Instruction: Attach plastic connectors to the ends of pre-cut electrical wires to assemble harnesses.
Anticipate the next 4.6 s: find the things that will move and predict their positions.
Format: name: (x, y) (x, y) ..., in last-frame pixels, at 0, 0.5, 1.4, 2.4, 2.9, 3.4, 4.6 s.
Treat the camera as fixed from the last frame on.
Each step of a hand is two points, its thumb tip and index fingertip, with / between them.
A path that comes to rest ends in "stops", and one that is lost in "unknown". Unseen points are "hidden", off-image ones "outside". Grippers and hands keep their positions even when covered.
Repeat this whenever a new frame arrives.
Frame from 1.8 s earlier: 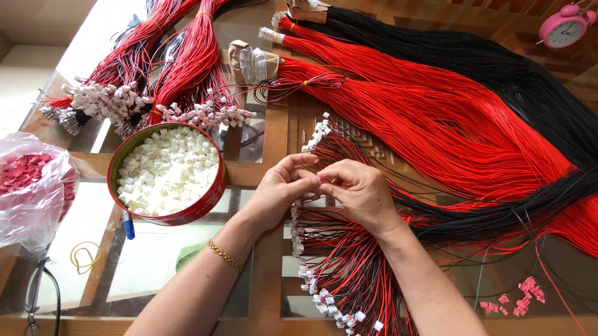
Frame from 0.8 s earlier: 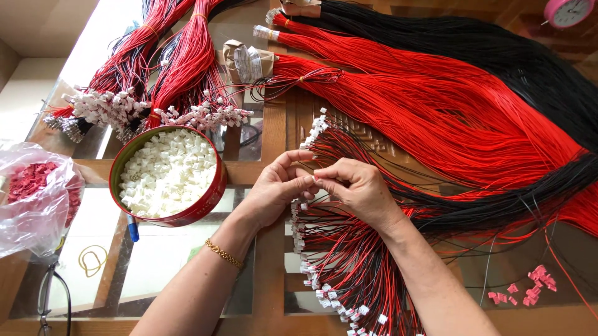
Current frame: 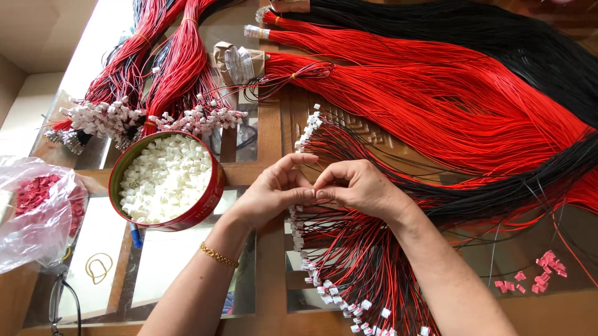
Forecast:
red wire with white connector: hidden hidden (305, 151) (322, 156) (312, 149) (309, 157) (307, 159)
thin black wire: hidden hidden hidden (551, 263) (328, 147) (317, 158) (313, 161)
left hand: (313, 193)/(315, 156) (310, 183)/(310, 143) (304, 155)/(307, 148) (315, 160)/(320, 156) (301, 153)/(305, 148) (303, 156)/(308, 153) (305, 158)/(303, 143)
right hand: (316, 195)/(317, 193) (317, 187)/(316, 187) (375, 207)/(366, 192) (555, 275)/(551, 274) (333, 155)/(327, 142) (322, 162)/(317, 153) (310, 168)/(310, 164)

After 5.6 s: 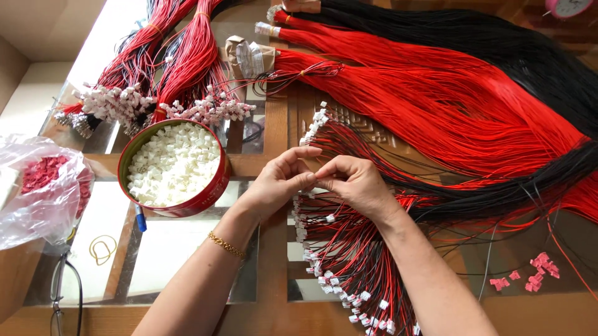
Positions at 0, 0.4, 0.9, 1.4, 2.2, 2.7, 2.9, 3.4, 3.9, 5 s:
thin black wire: (318, 178) (332, 186) hidden hidden hidden hidden hidden hidden hidden hidden
red wire with white connector: hidden hidden (308, 135) (309, 162) (308, 153) (307, 150) (294, 150) (327, 161) (329, 166) (345, 159)
left hand: (316, 175)/(318, 150) (307, 184)/(304, 168) (309, 143)/(305, 137) (305, 171)/(309, 162) (299, 156)/(305, 149) (299, 154)/(304, 146) (287, 154)/(292, 146) (317, 164)/(324, 158) (319, 170)/(326, 164) (333, 163)/(336, 154)
right hand: (313, 184)/(315, 176) (339, 186)/(337, 184) (351, 193)/(336, 200) (356, 193)/(342, 195) outside outside outside outside outside outside

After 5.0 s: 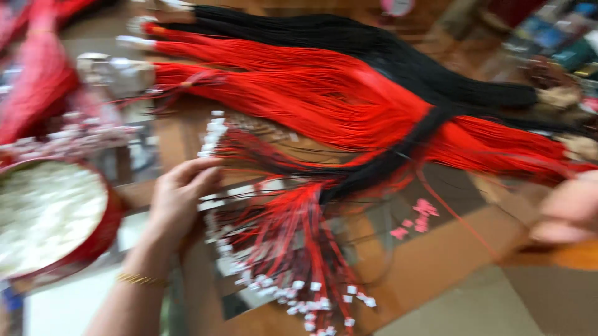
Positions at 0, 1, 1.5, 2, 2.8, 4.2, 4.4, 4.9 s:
red wire with white connector: (223, 164) (207, 168) (207, 172) (207, 174) (210, 173) (215, 169) (213, 171) (215, 166)
thin black wire: hidden hidden hidden hidden hidden (400, 221) (401, 216) (393, 195)
left hand: (211, 171)/(214, 160) (199, 171)/(201, 162) (198, 171)/(203, 163) (198, 173)/(204, 165) (202, 177)/(205, 167) (206, 174)/(211, 166) (204, 175)/(209, 168) (202, 172)/(205, 162)
right hand: (562, 190)/(506, 181) (214, 178)/(212, 177) (215, 172)/(217, 170) (217, 172)/(217, 170) (215, 171)/(219, 172) (406, 225)/(406, 222) (407, 219)/(406, 216) (393, 198)/(393, 194)

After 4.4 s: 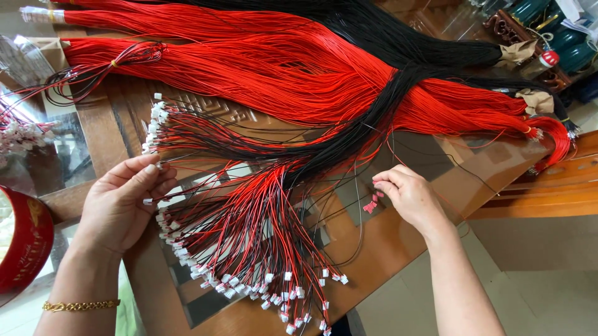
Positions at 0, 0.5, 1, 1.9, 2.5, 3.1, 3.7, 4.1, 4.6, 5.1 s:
red wire with white connector: (160, 164) (161, 157) (142, 160) (137, 162) (134, 166) (140, 178) hidden hidden hidden hidden
thin black wire: (373, 182) (362, 163) (137, 161) (142, 163) (136, 168) (146, 178) hidden hidden hidden hidden
red wire with white connector: hidden hidden hidden hidden hidden hidden (136, 182) (116, 163) (144, 166) (134, 166)
thin black wire: hidden hidden hidden hidden hidden hidden hidden hidden (357, 198) (359, 180)
left hand: (149, 170)/(154, 161) (147, 166)/(148, 154) (136, 165)/(140, 155) (136, 168)/(129, 150) (131, 172)/(124, 149) (135, 181)/(128, 156) (128, 190)/(136, 177) (130, 177)/(114, 157) (142, 170)/(133, 168) (128, 175)/(129, 166)
right hand: (378, 185)/(377, 182) (362, 165)/(362, 162) (138, 168)/(134, 158) (147, 173)/(141, 167) (139, 177)/(136, 173) (142, 186)/(141, 179) (237, 135)/(227, 128) (368, 201)/(365, 194) (362, 202)/(360, 197) (363, 181)/(362, 175)

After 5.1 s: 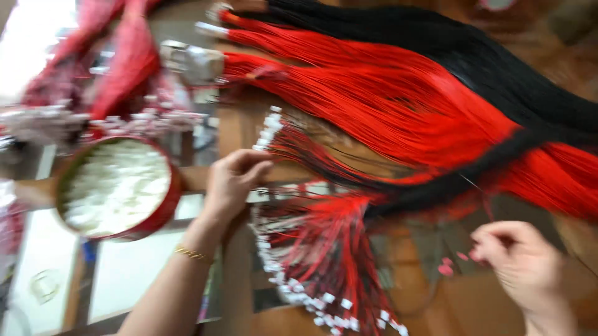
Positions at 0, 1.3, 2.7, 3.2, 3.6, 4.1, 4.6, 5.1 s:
red wire with white connector: (271, 159) (271, 164) (277, 188) hidden hidden hidden hidden hidden
thin black wire: (475, 238) (275, 166) (282, 188) hidden hidden hidden hidden hidden
red wire with white connector: hidden hidden hidden (262, 150) (282, 151) (288, 153) (275, 148) (270, 154)
thin black wire: hidden hidden hidden hidden hidden (477, 254) (339, 155) (272, 156)
left hand: (265, 164)/(267, 158) (269, 164)/(266, 148) (275, 185)/(276, 153) (263, 158)/(260, 155) (276, 158)/(279, 151) (277, 157)/(283, 148) (265, 154)/(270, 146) (264, 156)/(264, 141)
right hand: (480, 241)/(481, 235) (274, 172)/(273, 165) (285, 182)/(285, 184) (324, 200)/(310, 190) (505, 274)/(503, 264) (480, 259)/(482, 257) (351, 164)/(347, 153) (273, 164)/(269, 156)

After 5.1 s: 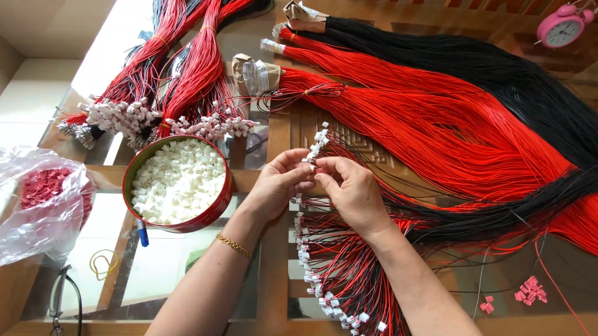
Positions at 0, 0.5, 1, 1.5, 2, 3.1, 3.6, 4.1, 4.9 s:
red wire with white connector: (312, 165) (312, 166) (312, 169) (311, 170) (313, 182) hidden hidden hidden hidden
thin black wire: (318, 168) (316, 168) (316, 171) (316, 171) (316, 182) hidden hidden hidden hidden
red wire with white connector: hidden hidden hidden hidden hidden (304, 155) (324, 162) (321, 162) (316, 164)
thin black wire: hidden hidden hidden hidden hidden hidden (499, 292) (512, 292) (526, 238)
left hand: (307, 167)/(307, 152) (309, 170)/(305, 151) (308, 171)/(306, 150) (307, 172)/(306, 152) (309, 177)/(309, 151) (304, 161)/(300, 154) (316, 165)/(320, 160) stops
right hand: (318, 175)/(315, 168) (314, 174)/(314, 169) (313, 175)/(317, 171) (314, 174)/(314, 171) (313, 184)/(314, 178) (487, 224)/(483, 214) (511, 303)/(507, 291) (519, 303)/(518, 298) (535, 257)/(532, 244)

